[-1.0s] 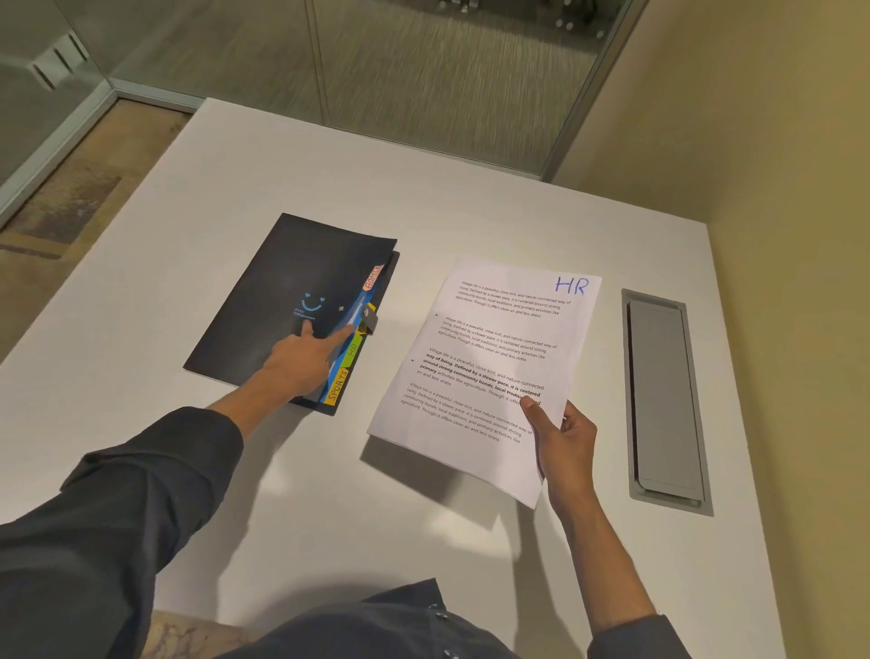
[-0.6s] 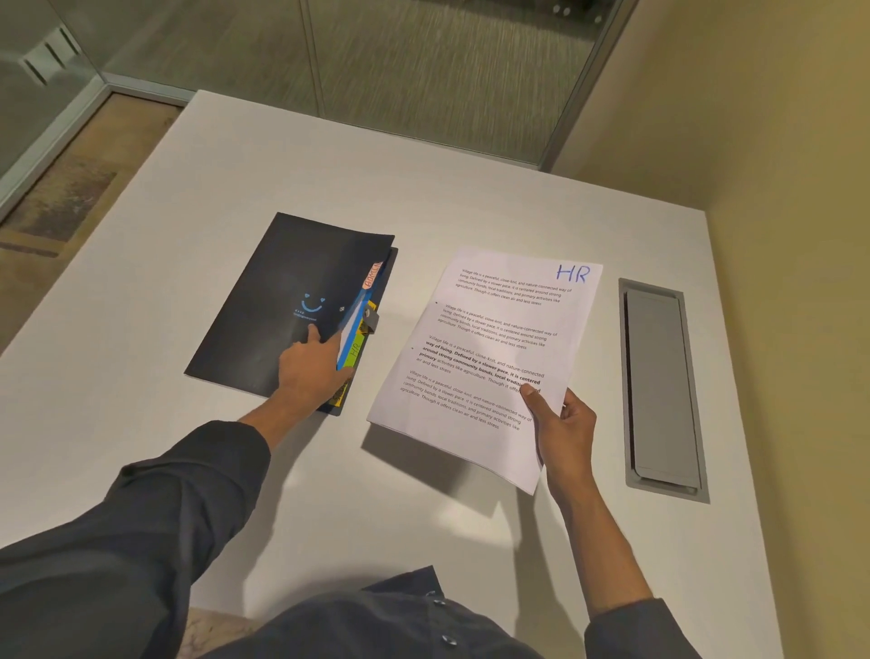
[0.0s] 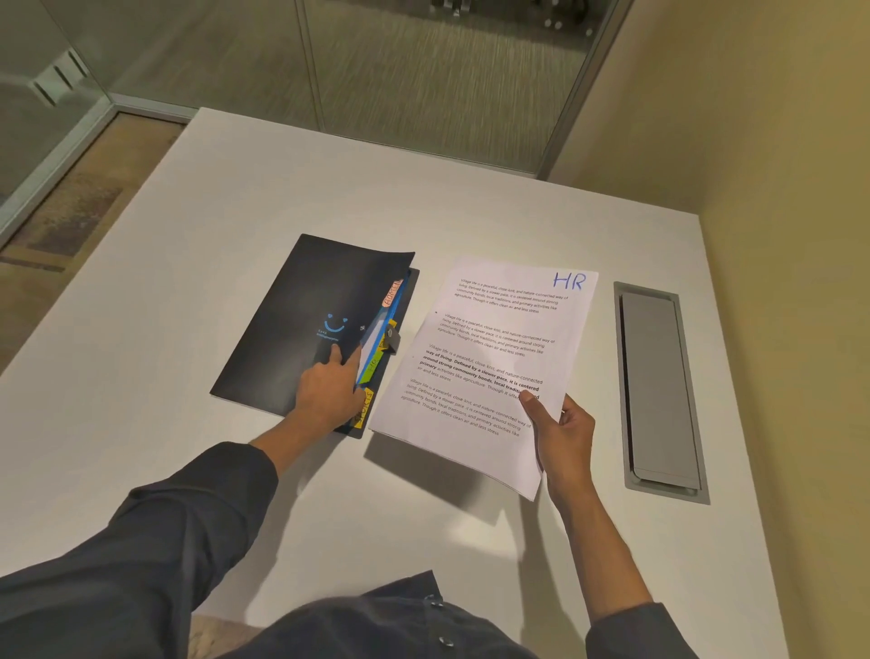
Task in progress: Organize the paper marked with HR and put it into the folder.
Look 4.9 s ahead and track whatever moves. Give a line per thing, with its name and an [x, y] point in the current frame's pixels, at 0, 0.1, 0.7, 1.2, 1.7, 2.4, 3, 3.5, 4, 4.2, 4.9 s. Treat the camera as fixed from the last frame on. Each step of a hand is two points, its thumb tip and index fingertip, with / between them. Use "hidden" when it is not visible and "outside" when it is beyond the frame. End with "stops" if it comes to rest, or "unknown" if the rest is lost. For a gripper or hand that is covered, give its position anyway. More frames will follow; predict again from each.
white printed paper marked HR: [488, 368] [489, 369] [495, 373] [495, 372] [498, 374] [490, 379] [463, 381] [454, 376] [458, 385] [451, 390] [476, 407]
black smiley folder with colored tabs: [319, 330] [321, 331] [320, 331] [320, 332] [320, 332] [325, 335] [342, 350] [381, 376] [422, 377] stops
left hand: [368, 385]/[359, 340] [375, 382]/[360, 339] [376, 388]/[360, 341] [373, 380]/[358, 341] [370, 392]/[358, 355] [345, 364]/[371, 327] [362, 379]/[362, 372] [399, 406]/[397, 397] [437, 402]/[440, 379] [444, 403]/[446, 385] [464, 419]/[465, 394]
right hand: [526, 395]/[522, 384] [528, 396]/[524, 385] [532, 399]/[529, 386] [533, 401]/[529, 388] [535, 403]/[533, 390] [530, 406]/[527, 394] [513, 397]/[508, 387] [497, 388]/[494, 378] [456, 380]/[455, 379] [457, 375]/[449, 391] [494, 400]/[520, 374]

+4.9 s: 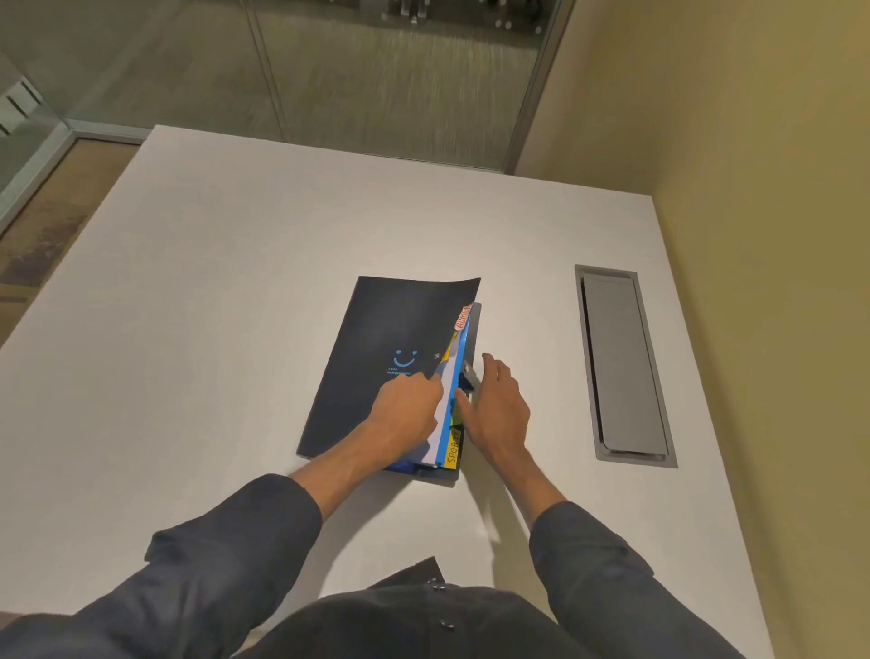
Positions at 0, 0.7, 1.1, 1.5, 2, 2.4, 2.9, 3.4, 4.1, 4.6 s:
black smiley folder with colored tabs: [393, 371] [411, 372] [431, 379] [455, 378] stops
left hand: [432, 406]/[433, 383] [457, 426]/[462, 409] [476, 414]/[465, 372] [448, 433]/[435, 368] [446, 433]/[433, 368] [443, 431]/[433, 364] [442, 429]/[429, 367] [422, 425]/[382, 373] [422, 423]/[381, 371] [418, 420]/[383, 397]
right hand: [461, 386]/[485, 359] [513, 387]/[507, 384] [533, 386]/[524, 385] [536, 374]/[529, 365] [504, 394]/[501, 380] [503, 404]/[501, 380] [493, 400]/[500, 372] [500, 411]/[507, 373] [497, 375]/[500, 361] [503, 403]/[522, 408]

